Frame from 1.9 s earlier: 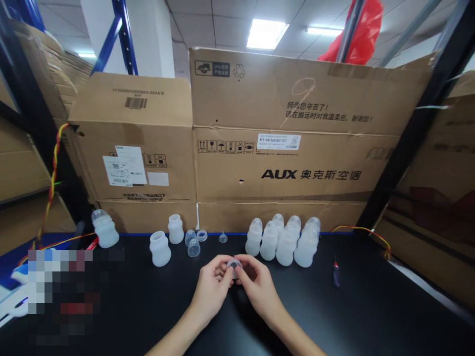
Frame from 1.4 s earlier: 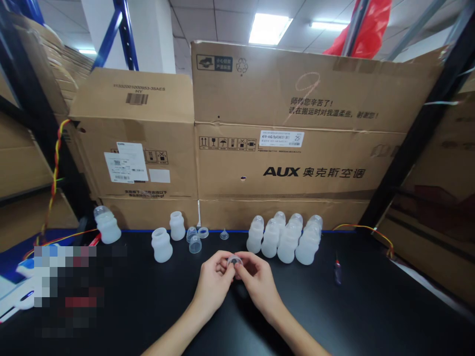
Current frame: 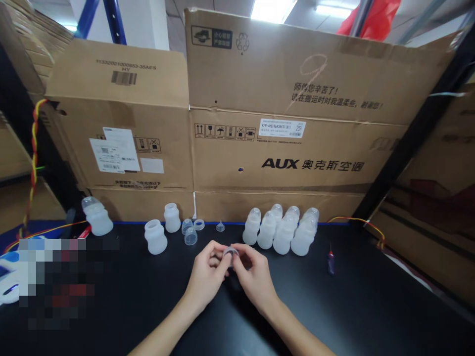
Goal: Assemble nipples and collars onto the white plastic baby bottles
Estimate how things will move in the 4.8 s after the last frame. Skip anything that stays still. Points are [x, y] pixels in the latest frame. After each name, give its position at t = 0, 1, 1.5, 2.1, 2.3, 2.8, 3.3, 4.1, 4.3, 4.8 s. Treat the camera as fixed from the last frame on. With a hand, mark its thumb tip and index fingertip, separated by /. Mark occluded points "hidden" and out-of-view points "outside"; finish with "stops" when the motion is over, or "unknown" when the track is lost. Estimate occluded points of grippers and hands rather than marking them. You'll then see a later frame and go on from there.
white plastic baby bottle: [155, 238] [155, 238] [155, 238] [155, 238] [155, 238] [152, 235] [221, 266] [220, 269] [218, 267] [216, 264]
left hand: [234, 254]/[228, 256] [233, 254]/[227, 261] [230, 253]/[228, 251] [220, 253]/[223, 241] [193, 233]/[195, 224] [169, 223]/[159, 225] [227, 269]/[226, 269] [224, 273]/[224, 268] [219, 273]/[220, 267] [218, 270]/[219, 265]
right hand: [231, 254]/[228, 251] [235, 252]/[230, 254] [239, 245]/[233, 244] [229, 256]/[229, 244] [234, 253]/[237, 234] [235, 253]/[237, 233] [234, 260]/[235, 234] [224, 274]/[224, 251] [224, 274]/[225, 260] [228, 271]/[234, 255]

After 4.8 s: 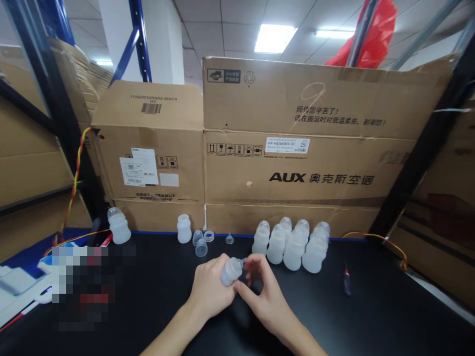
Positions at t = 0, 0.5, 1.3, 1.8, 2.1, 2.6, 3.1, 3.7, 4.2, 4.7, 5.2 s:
clear collar with nipple: [235, 267] [243, 283] [239, 278] [243, 288] [240, 280] [245, 282] [251, 269] [254, 271] [248, 280] [248, 284] [249, 272]
white plastic baby bottle: [227, 276] [233, 289] [230, 283] [235, 291] [231, 285] [236, 291] [241, 288] [258, 302] [255, 307] [251, 308] [250, 300]
left hand: [229, 282]/[230, 277] [236, 291]/[237, 287] [234, 287]/[233, 279] [236, 296]/[238, 289] [232, 291]/[235, 283] [240, 287]/[239, 291] [250, 290]/[251, 274] [245, 273]/[244, 287] [247, 276]/[239, 292] [248, 279]/[238, 290] [237, 262]/[228, 275]
right hand: [239, 283]/[245, 267] [236, 282]/[245, 285] [238, 291]/[235, 272] [239, 270]/[254, 303] [237, 285]/[242, 288] [237, 284]/[258, 294] [246, 275]/[250, 278] [256, 267]/[247, 278] [251, 273]/[243, 286] [248, 274]/[244, 287] [253, 264]/[244, 275]

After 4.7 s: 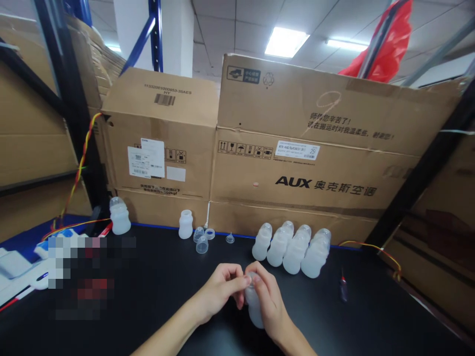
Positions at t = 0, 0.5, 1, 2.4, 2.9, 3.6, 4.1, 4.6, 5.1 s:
clear collar with nipple: [252, 283] [253, 271] [249, 262] [247, 264] [249, 266] [253, 267] [262, 282] [262, 288] [254, 271]
white plastic baby bottle: [255, 307] [254, 299] [257, 279] [256, 279] [257, 281] [253, 299] [258, 304] [260, 309] [252, 290]
clear dome bottle cap: [202, 244] [202, 244] [203, 244] [244, 261] [247, 262] [254, 261] [262, 280] [263, 285] [254, 265]
left hand: [253, 278]/[242, 288] [240, 260]/[231, 273] [208, 246]/[202, 243] [250, 270]/[249, 259] [253, 276]/[252, 262] [256, 278]/[256, 263] [266, 296]/[263, 272] [266, 304]/[266, 271] [254, 286]/[255, 268]
right hand: [253, 273]/[247, 285] [258, 264]/[247, 273] [249, 265]/[250, 252] [259, 263]/[244, 266] [255, 266]/[244, 260] [266, 259]/[248, 255] [264, 262]/[251, 268] [264, 267]/[255, 255] [262, 260]/[255, 253]

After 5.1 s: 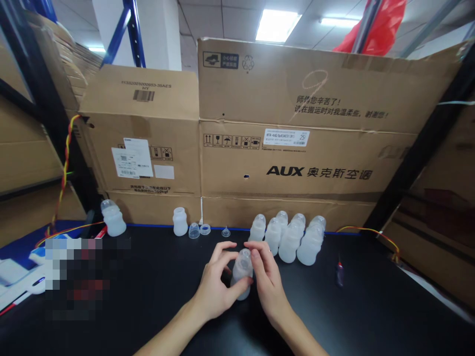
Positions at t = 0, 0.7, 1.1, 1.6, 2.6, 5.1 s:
clear collar with nipple: [243, 264] [234, 240] [254, 243] [269, 241] [273, 234] [273, 234]
white plastic baby bottle: [241, 283] [233, 255] [250, 259] [265, 256] [270, 253] [270, 253]
clear dome bottle cap: [244, 258] [234, 235] [254, 238] [270, 237] [274, 228] [274, 228]
translucent collar ring: [205, 229] [205, 229] [205, 229] [205, 229] [210, 242] hidden
left hand: [245, 278]/[245, 261] [231, 264]/[234, 244] [237, 281]/[242, 265] [234, 270]/[230, 254] [214, 247]/[215, 239] [229, 259]/[235, 259]
right hand: [251, 253]/[245, 247] [233, 266]/[240, 246] [248, 263]/[256, 265] [262, 261]/[267, 264] [243, 275]/[244, 280] unknown

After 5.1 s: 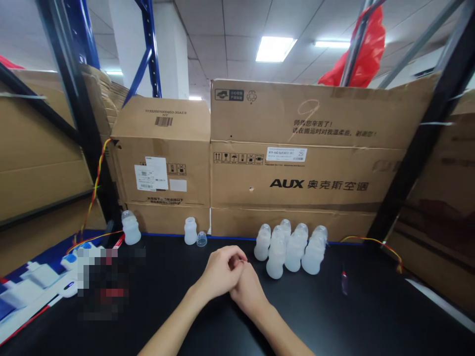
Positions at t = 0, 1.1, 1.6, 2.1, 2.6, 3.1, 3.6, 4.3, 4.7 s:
left hand: [239, 264]/[245, 264] [244, 276]/[242, 256] [240, 269]/[239, 255] [238, 269]/[239, 255] [237, 276]/[245, 259] [239, 277]/[249, 258] [242, 276]/[250, 258] [240, 260]/[245, 256] [241, 261]/[245, 258]

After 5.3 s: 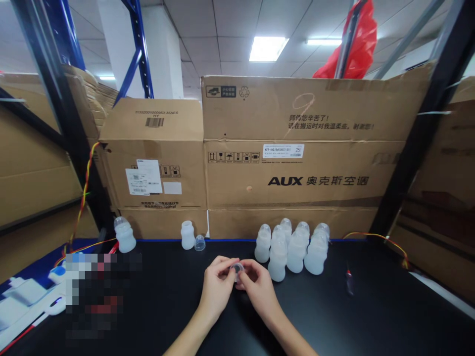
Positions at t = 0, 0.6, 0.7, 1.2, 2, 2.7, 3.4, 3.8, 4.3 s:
translucent collar ring: [237, 270] [238, 270] [238, 269] [237, 272] [237, 269] [237, 263] [240, 260] [243, 260] [239, 262]
clear silicone nipple: [238, 270] [238, 270] [239, 270] [237, 273] [238, 265] [242, 259] [245, 256] [247, 254] [241, 259]
white plastic baby bottle: [188, 235] [188, 235] [188, 235] [188, 235] [188, 235] [185, 235] [209, 251] [233, 272] [230, 270]
left hand: [240, 266]/[242, 261] [240, 268]/[242, 262] [241, 268]/[242, 262] [240, 269]/[241, 267] [234, 264]/[237, 260] [194, 237]/[175, 228] [215, 252]/[212, 242] [240, 276]/[238, 271] [238, 274]/[235, 270]
right hand: [236, 267]/[236, 268] [237, 267]/[238, 267] [237, 267]/[237, 267] [237, 268]/[238, 270] [242, 257]/[230, 273] [241, 259]/[235, 265] [241, 258]/[238, 261] [243, 264]/[241, 255] [238, 272]/[236, 252]

